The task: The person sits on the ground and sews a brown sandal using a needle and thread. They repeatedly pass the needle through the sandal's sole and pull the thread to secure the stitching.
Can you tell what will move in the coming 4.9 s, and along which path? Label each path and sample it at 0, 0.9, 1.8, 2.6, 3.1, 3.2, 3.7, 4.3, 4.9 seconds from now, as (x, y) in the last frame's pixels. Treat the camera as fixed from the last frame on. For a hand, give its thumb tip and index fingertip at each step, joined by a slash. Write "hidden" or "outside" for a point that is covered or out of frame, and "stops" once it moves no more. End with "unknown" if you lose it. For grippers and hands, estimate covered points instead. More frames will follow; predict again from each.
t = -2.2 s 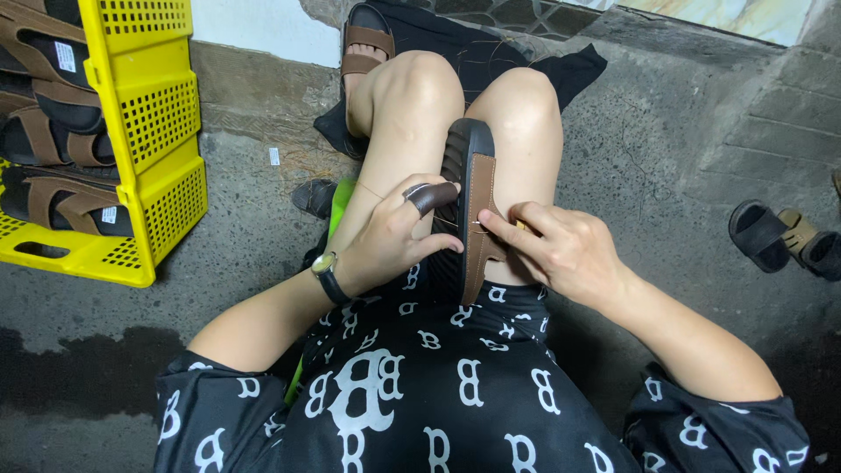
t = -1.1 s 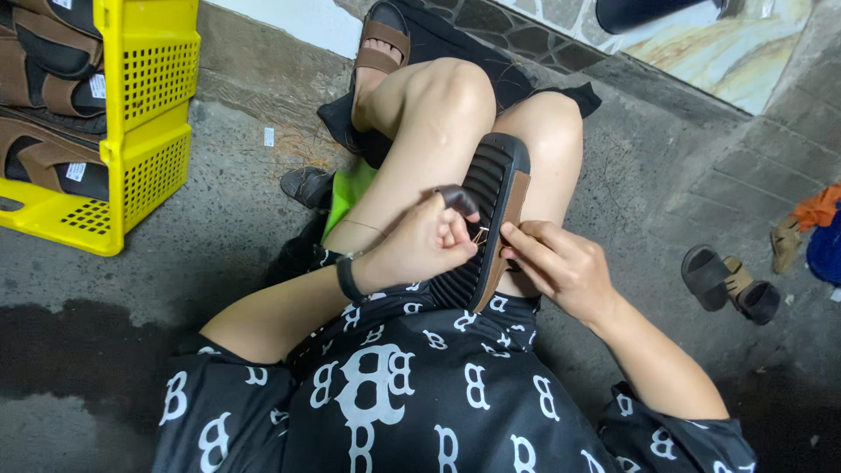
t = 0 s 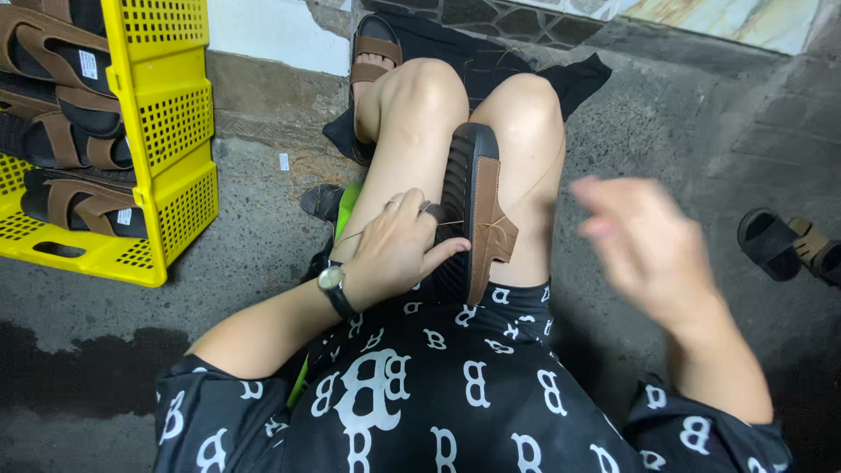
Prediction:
wooden-handled sewing awl: (515, 234) (517, 234) hidden (512, 222) (511, 228) (506, 237) (519, 237) (534, 237) (528, 224)
brown sewing thread: (494, 227) (451, 220) (447, 214) (463, 223) (366, 250) (365, 249) (496, 223) (466, 208) (437, 203)
left hand: (466, 246)/(425, 227) (468, 239)/(430, 211) (469, 230)/(463, 182) (465, 225)/(464, 203) (487, 250)/(458, 239) (482, 257)/(459, 241) (460, 230)/(435, 244) (460, 233)/(431, 216) (417, 182)/(405, 138)
right hand: (587, 221)/(574, 191) (492, 234)/(487, 229) (490, 227)/(484, 214) (504, 234)/(486, 215) (518, 239)/(513, 222) (513, 244)/(513, 240) (512, 266)/(512, 189) (511, 230)/(500, 230) (548, 222)/(527, 198)

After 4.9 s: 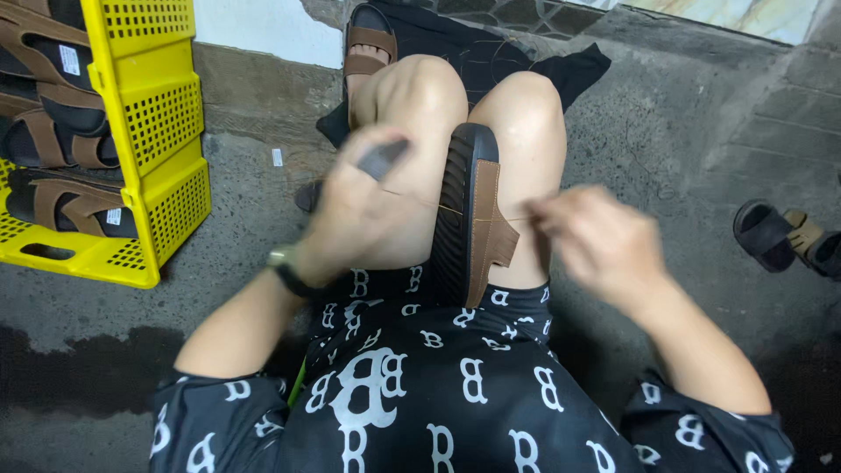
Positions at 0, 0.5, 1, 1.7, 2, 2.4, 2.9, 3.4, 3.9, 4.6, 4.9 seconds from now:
wooden-handled sewing awl: (532, 229) (526, 219) (532, 222) (540, 226) (516, 238) (528, 241) (546, 244) (544, 230) (531, 211) hidden hidden
brown sewing thread: (440, 208) (382, 191) (373, 192) (376, 194) (372, 227) (532, 213) (496, 206) (463, 199) (431, 193) (376, 179) (374, 188)
left hand: (420, 186)/(408, 141) (478, 244)/(467, 179) (480, 237)/(467, 183) (493, 225)/(478, 216) (479, 223)/(469, 237) (489, 270)/(458, 239) (423, 154)/(464, 157) (473, 231)/(434, 208) (396, 143)/(387, 103) (474, 222)/(468, 173) (471, 235)/(448, 203)
right hand: (553, 227)/(532, 203) (522, 234)/(497, 216) (497, 227)/(495, 219) (526, 237)/(502, 219) (533, 251)/(518, 240) (756, 154)/(724, 173) (527, 239)/(515, 230) (521, 221)/(505, 216) (525, 225)/(503, 208) (518, 226)/(495, 206) (498, 236)/(495, 215)

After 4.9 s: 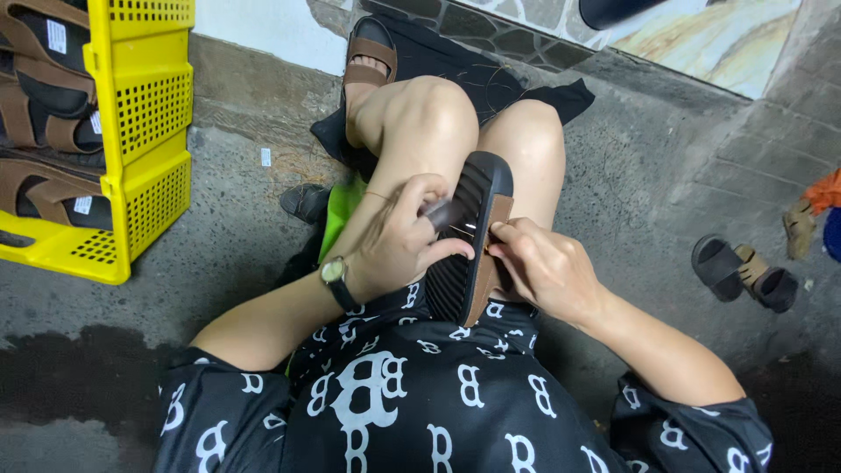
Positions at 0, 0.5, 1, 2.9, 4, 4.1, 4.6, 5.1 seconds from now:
wooden-handled sewing awl: hidden hidden hidden hidden (509, 220) (515, 216) (533, 245) (520, 238)
brown sewing thread: (378, 196) (472, 232) (519, 239) (499, 240) (454, 224) (450, 202) (457, 217) (449, 212)
left hand: (471, 247)/(450, 215) (472, 249)/(470, 202) (488, 240)/(476, 202) (467, 257)/(452, 276) (443, 226)/(416, 235) (411, 183)/(430, 208) (449, 219)/(431, 219) (409, 170)/(405, 165)
right hand: (496, 249)/(494, 229) (495, 250)/(492, 229) (608, 243)/(587, 208) unknown

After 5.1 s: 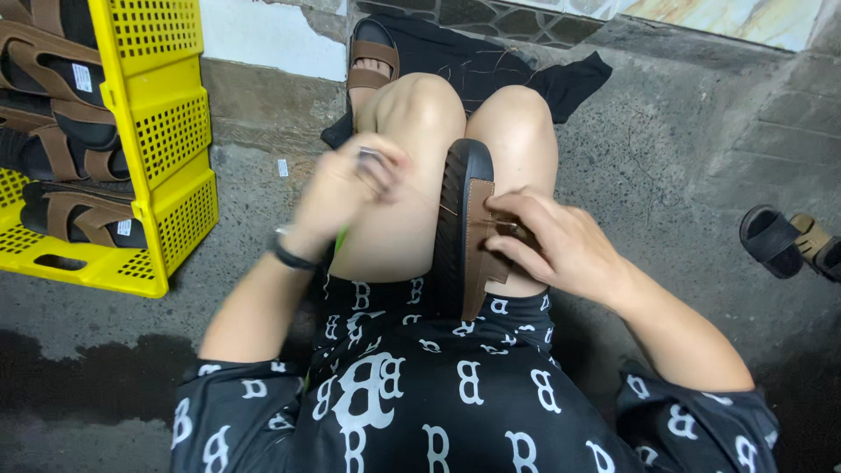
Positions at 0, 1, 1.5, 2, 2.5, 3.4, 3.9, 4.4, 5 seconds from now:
wooden-handled sewing awl: (515, 230) hidden hidden hidden hidden (515, 235) (499, 227) (525, 256) (535, 228)
brown sewing thread: (444, 209) (445, 210) (452, 215) (446, 212) (466, 211) (382, 235) (476, 218) hidden hidden
left hand: (400, 171)/(397, 167) (470, 224)/(462, 176) (478, 235)/(461, 172) (475, 232)/(462, 172) (456, 212)/(461, 192) (498, 250)/(471, 248) (483, 245)/(451, 181) (440, 184)/(457, 201) (424, 10)/(450, 71)
right hand: (497, 233)/(485, 213) (499, 228)/(486, 209) (502, 234)/(490, 205) (501, 220)/(490, 204) (490, 224)/(490, 203) (531, 238)/(525, 236) (495, 238)/(488, 193) (496, 252)/(482, 251) (503, 227)/(491, 219)

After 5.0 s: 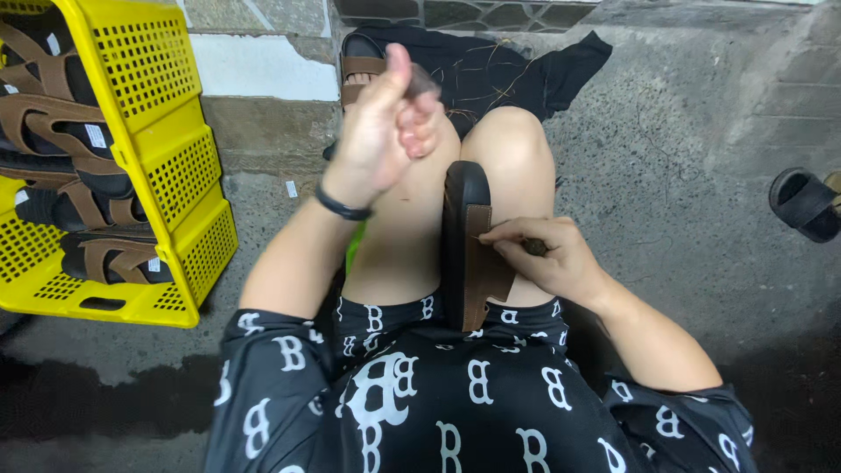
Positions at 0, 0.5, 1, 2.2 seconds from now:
wooden-handled sewing awl: (531, 246) (513, 239) (521, 236) (530, 236)
left hand: (392, 56)/(426, 109) (467, 272)/(449, 190) (465, 257)/(459, 197) (466, 249)/(459, 202)
right hand: (499, 247)/(486, 240) (500, 257)/(483, 232) (520, 250)/(491, 227) (521, 247)/(493, 222)

